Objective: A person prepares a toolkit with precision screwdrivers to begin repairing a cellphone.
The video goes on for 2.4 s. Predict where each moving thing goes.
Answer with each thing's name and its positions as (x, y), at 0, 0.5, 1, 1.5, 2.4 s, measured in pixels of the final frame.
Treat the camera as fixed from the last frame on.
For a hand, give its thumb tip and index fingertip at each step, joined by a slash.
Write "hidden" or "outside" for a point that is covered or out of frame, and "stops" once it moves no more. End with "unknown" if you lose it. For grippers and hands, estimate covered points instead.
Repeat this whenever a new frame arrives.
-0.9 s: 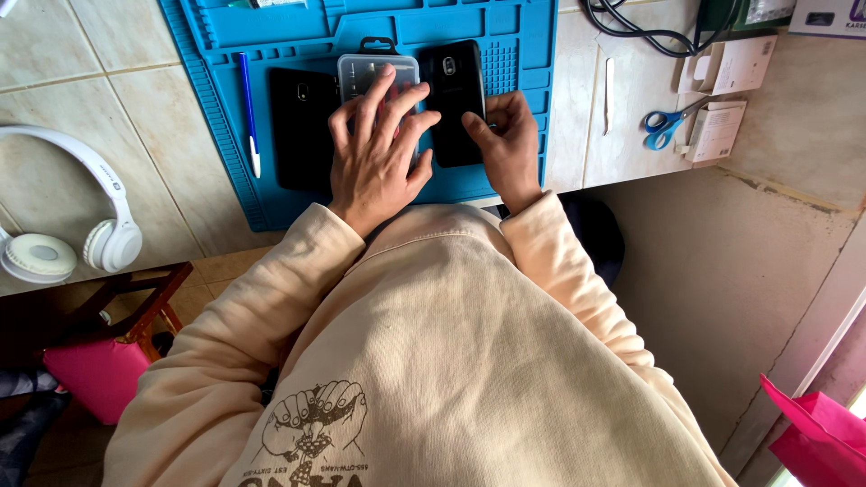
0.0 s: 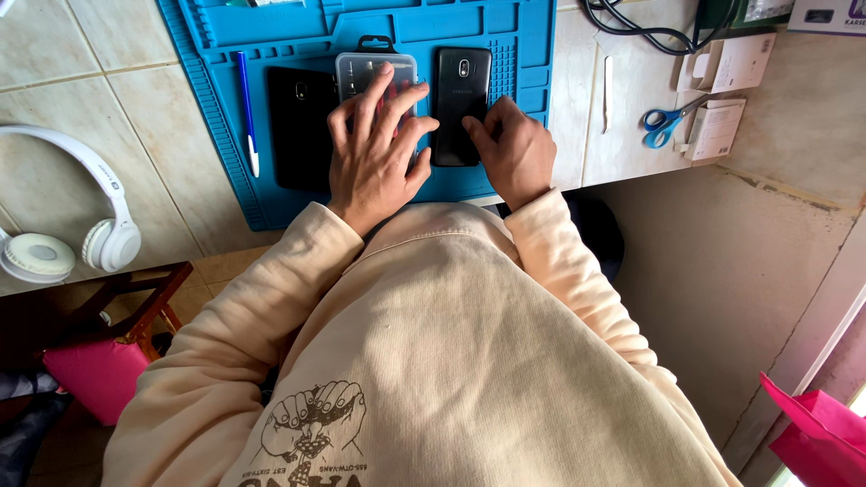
black smartphone with silver-rimmed camera: (461, 107) (442, 441) stops
left hand: (421, 147)/(430, 127) (435, 178)/(437, 154) (420, 260)/(424, 229) (418, 252)/(419, 231) (405, 166)/(423, 138)
right hand: (469, 120)/(494, 135) (468, 131)/(487, 135) (448, 187)/(468, 188) (448, 197)/(467, 199) (435, 121)/(449, 112)

